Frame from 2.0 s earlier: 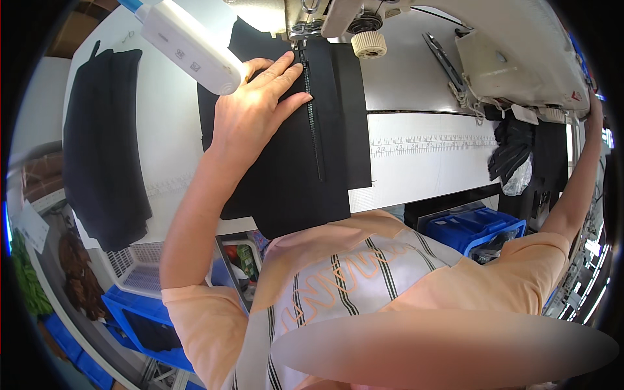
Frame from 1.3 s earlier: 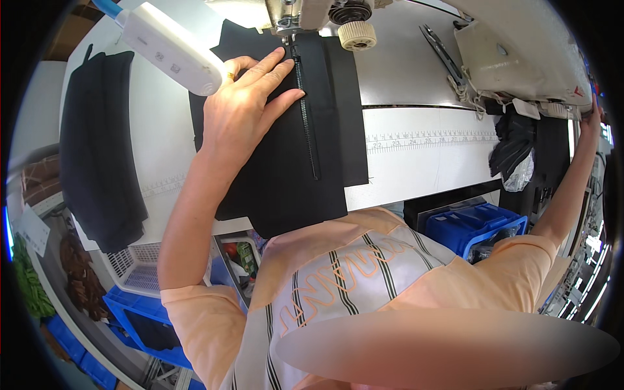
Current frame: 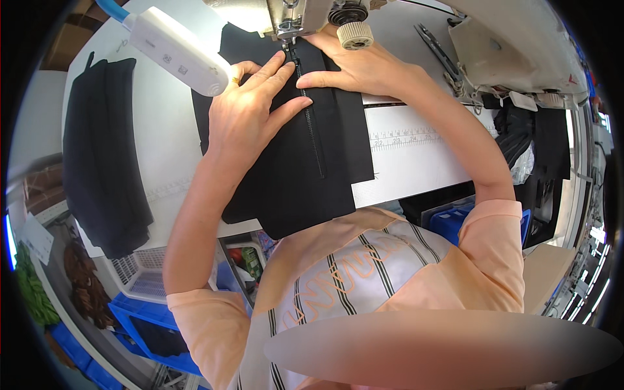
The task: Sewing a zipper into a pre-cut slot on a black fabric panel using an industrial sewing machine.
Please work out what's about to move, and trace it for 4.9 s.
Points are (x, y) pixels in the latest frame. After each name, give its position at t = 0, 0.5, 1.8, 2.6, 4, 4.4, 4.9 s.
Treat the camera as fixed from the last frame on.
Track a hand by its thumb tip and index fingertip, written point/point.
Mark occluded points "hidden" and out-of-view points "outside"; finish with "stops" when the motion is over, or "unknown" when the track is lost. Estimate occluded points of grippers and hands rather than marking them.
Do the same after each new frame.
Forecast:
black fabric panel with zipper: (292, 131) (291, 128) (291, 125) (288, 120) (286, 118) (277, 111) (273, 93)
left hand: (303, 100)/(287, 67) (302, 97)/(288, 63) (305, 103)/(293, 66) (302, 97)/(290, 62) (300, 94)/(289, 64) (320, 223)/(305, 157) (285, 134)/(273, 132)
right hand: (308, 81)/(306, 34) (309, 86)/(305, 46) (313, 76)/(311, 52) (311, 71)/(314, 50) (334, 63)/(311, 50) (344, 187)/(336, 176) (327, 171)/(322, 163)

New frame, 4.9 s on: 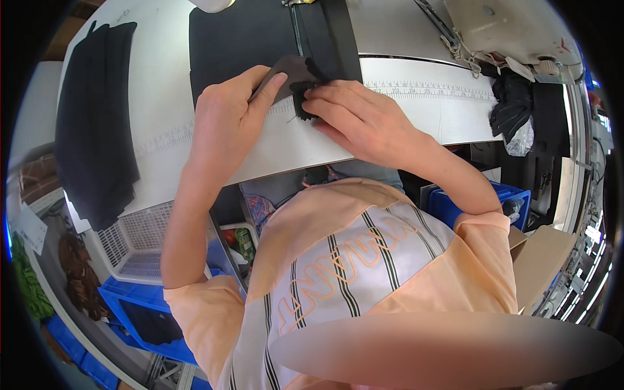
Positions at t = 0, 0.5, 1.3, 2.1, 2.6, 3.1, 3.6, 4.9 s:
black fabric panel with zipper: (271, 41) (270, 43) (277, 61) (277, 64) (277, 64) (276, 62) (286, 72) (280, 55)
left hand: (281, 78)/(269, 82) (282, 79)/(271, 80) (293, 145)/(300, 113) (296, 150)/(306, 117) (299, 148)/(305, 118) (312, 161)/(308, 117) (300, 103)/(291, 61) (288, 68)/(279, 32)
right hand: (324, 121)/(319, 110) (321, 115)/(312, 105) (328, 159)/(325, 136) (329, 165)/(324, 142) (330, 162)/(325, 141) (354, 136)/(341, 115) (339, 121)/(315, 105) (326, 101)/(309, 77)

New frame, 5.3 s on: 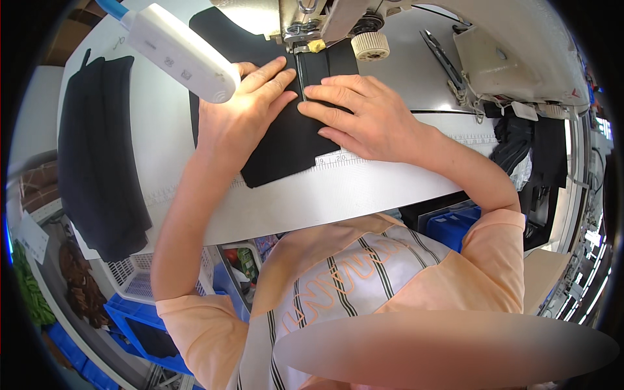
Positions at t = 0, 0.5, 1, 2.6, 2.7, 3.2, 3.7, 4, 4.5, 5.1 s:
black fabric panel with zipper: (288, 84) (279, 58) (278, 49) (322, 57) (362, 64) (361, 60) (363, 61) (365, 64) (365, 61) (348, 97)
metal snips with string: (445, 60) (445, 60) (445, 60) (445, 60) (445, 60) (465, 93) (479, 119) stops
left hand: (284, 94)/(286, 71) (288, 94)/(286, 70) (297, 102)/(290, 72) (280, 81)/(277, 62) (280, 84)/(279, 65) (267, 80)/(281, 59) (266, 75)/(283, 59) (270, 81)/(283, 62) (268, 78)/(281, 63) (276, 145)/(285, 124)
right hand: (325, 131)/(309, 110) (318, 105)/(304, 79) (322, 96)/(312, 80) (328, 133)/(333, 78) (329, 152)/(330, 101) (472, 121)/(474, 108) unknown

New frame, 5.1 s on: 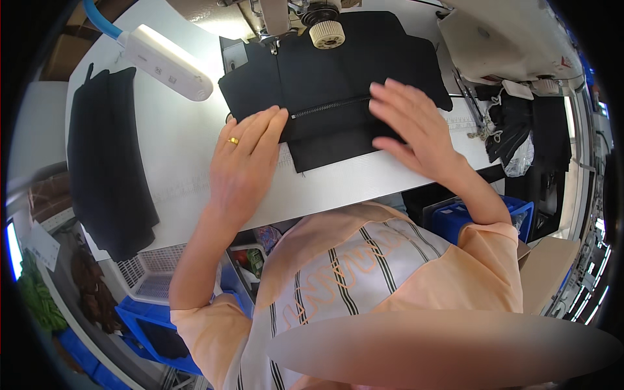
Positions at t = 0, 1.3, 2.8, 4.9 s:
black fabric panel with zipper: (333, 90) (353, 68) (354, 43) (339, 48)
left hand: (269, 141)/(276, 121) (272, 112)/(284, 95) (264, 81)/(274, 64) (261, 75)/(269, 59)
right hand: (378, 142)/(372, 103) (351, 128)/(337, 104) (379, 2)/(382, 4) unknown

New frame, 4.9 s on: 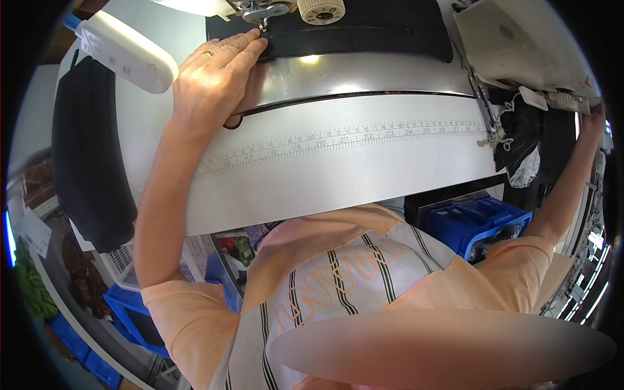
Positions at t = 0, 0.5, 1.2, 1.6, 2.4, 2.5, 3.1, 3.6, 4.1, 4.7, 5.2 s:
black fabric panel with zipper: (341, 31) (344, 29) (348, 25) (354, 22) (368, 8) (369, 6) (373, 3) (359, 24) (332, 122) (339, 117) (334, 115)
left hand: (250, 57)/(259, 40) (250, 59)/(258, 41) (252, 60)/(260, 40) (253, 60)/(265, 40) (261, 68)/(268, 47) (262, 66)/(268, 45) (256, 59)/(265, 39) (241, 47)/(258, 31) (280, 91)/(267, 49) (280, 91)/(277, 53) (275, 82)/(271, 47)

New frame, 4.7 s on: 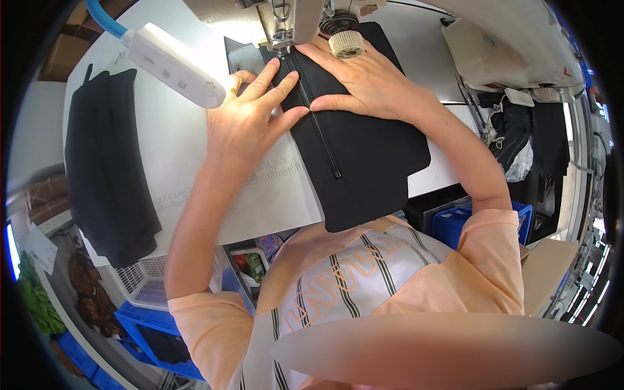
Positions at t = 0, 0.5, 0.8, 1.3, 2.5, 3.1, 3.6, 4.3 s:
black fabric panel with zipper: (349, 132) (345, 130) (341, 129) (343, 126) (346, 115) (346, 124) (339, 133) (347, 124)
left hand: (295, 110)/(292, 76) (290, 102)/(285, 70) (288, 102)/(280, 74) (287, 99)/(276, 74) (327, 161)/(305, 163) (309, 204)/(327, 171) (306, 208)/(323, 174) (295, 147)/(290, 124)
right hand: (312, 111)/(310, 48) (307, 105)/(307, 42) (322, 77)/(300, 54) (325, 73)/(306, 55) (363, 207)/(359, 167) (374, 207)/(371, 193) (336, 112)/(307, 96) (346, 185)/(321, 172)

